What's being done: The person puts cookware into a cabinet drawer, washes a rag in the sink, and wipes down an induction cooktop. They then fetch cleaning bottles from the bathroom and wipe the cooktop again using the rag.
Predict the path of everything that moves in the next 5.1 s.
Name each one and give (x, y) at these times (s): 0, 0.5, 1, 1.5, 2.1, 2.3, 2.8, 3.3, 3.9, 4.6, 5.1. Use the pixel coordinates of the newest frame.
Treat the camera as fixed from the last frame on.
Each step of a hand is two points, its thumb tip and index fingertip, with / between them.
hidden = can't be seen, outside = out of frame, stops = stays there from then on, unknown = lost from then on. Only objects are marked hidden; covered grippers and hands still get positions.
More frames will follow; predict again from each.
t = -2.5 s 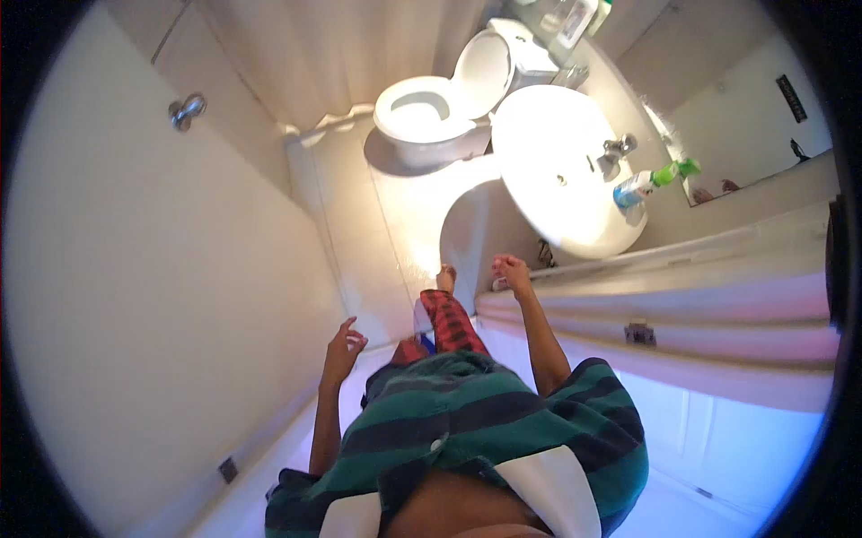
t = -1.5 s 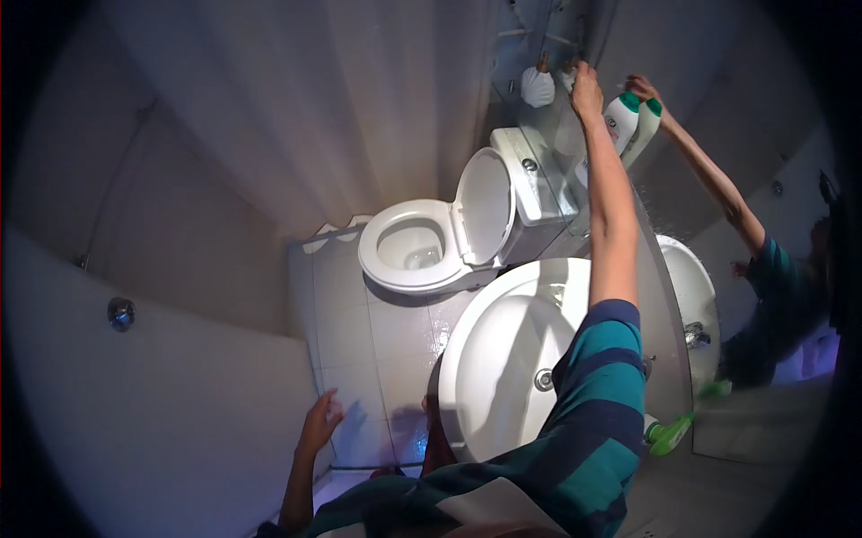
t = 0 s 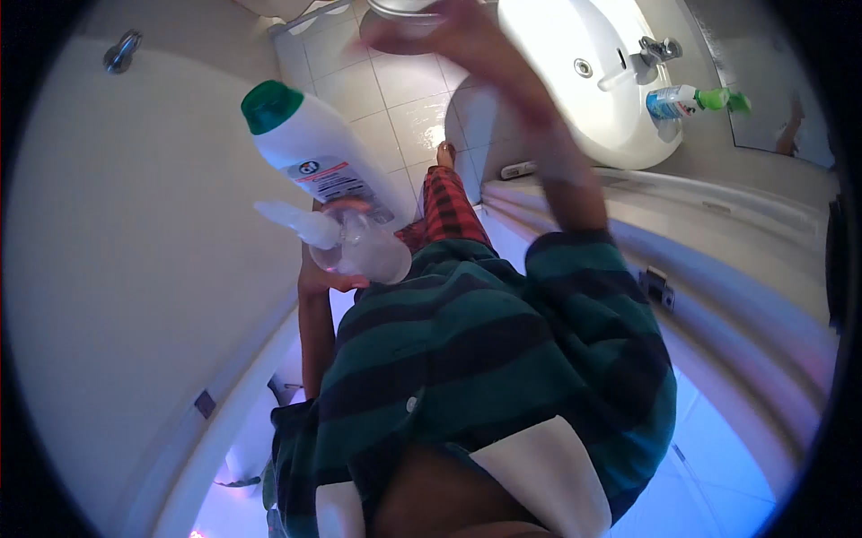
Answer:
white Cif bottle with green cap: (317, 155) (286, 347) (291, 405) (230, 429) (149, 423) (120, 403) (76, 309) (53, 278) (41, 160) hidden (94, 33)
clear spray bottle: (361, 246) (340, 406) (335, 440) (258, 468) (160, 435) (133, 415) (82, 342) (60, 293) (39, 189) hidden (93, 44)
spray bottle with lime green trigger: (681, 101) (681, 101) (617, 60) (364, 292) hidden hidden hidden (124, 249) (56, 185) (72, 155) (72, 156)
left hand: (370, 285)/(349, 206) (349, 417)/(312, 388) (341, 452)/(311, 430) (266, 474)/(243, 458) (162, 439)/(155, 428) (135, 419)/(129, 407) (83, 348)/(79, 331) (59, 297)/(59, 283) (37, 196)/(41, 176) unknown
right hand: (383, 46)/(370, 7) (668, 24)/(682, 25) (627, 17)/(654, 23) (331, 312)/(332, 291) (259, 349)/(269, 344) (228, 346)/(237, 343) (174, 338)/(181, 335) (103, 260)/(103, 251) (31, 195)/(26, 196) (47, 148)/(43, 154) (47, 147)/(46, 157)

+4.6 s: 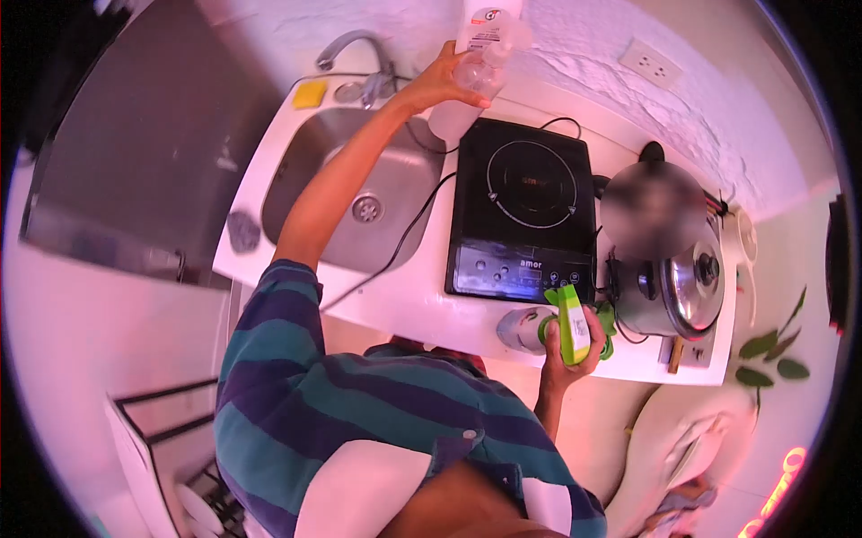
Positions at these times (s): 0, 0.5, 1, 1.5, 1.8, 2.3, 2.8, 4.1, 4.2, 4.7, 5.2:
white Cif bottle with green cap: (482, 34) (541, 55) (536, 81) stops
clear spray bottle: (469, 87) (519, 81) (480, 68) (508, 75) stops
spray bottle with lime green trigger: (539, 330) (543, 316) (549, 312) (549, 317) (539, 320) (501, 315) (368, 279) (308, 177) (285, 143) (259, 133) (260, 130)
gray rag: (244, 230) (244, 230) (244, 230) (244, 230) (244, 230) (237, 224) (324, 189) (315, 184) (321, 198) (335, 204) (347, 228)
left hand: (487, 109)/(489, 60) (511, 102)/(532, 71) (488, 82)/(483, 52) (523, 93)/(497, 62) (501, 86)/(477, 62) (271, 224)/(255, 210) (275, 181)/(294, 176) (282, 168)/(304, 168) (290, 177)/(311, 178) (312, 175)/(326, 181) (360, 196)/(362, 206)
right hand: (552, 323)/(587, 312) (565, 306)/(596, 306) (581, 298)/(608, 298) (577, 298)/(609, 295) (545, 308)/(568, 280) (473, 309)/(472, 277) (320, 256)/(329, 228) (267, 155)/(268, 139) (251, 124)/(257, 100) (232, 129)/(246, 95) (460, 140)/(466, 112)

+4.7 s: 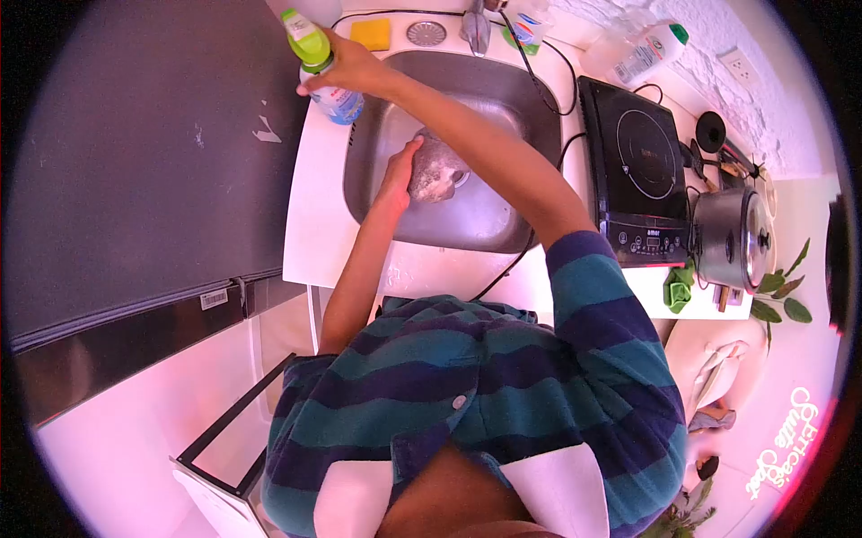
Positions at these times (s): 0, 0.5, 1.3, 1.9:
gray rag: (436, 169) (479, 205) (452, 188) (679, 126)
black induction cooktop: (637, 168) (637, 181) (637, 222) (630, 222)
left hand: (420, 140)/(431, 144) (512, 169)/(500, 177) (481, 161)/(464, 157) (630, 92)/(622, 77)
right hand: (303, 84)/(313, 33) (576, 100)/(581, 72) (553, 186)/(548, 154) (693, 123)/(682, 113)

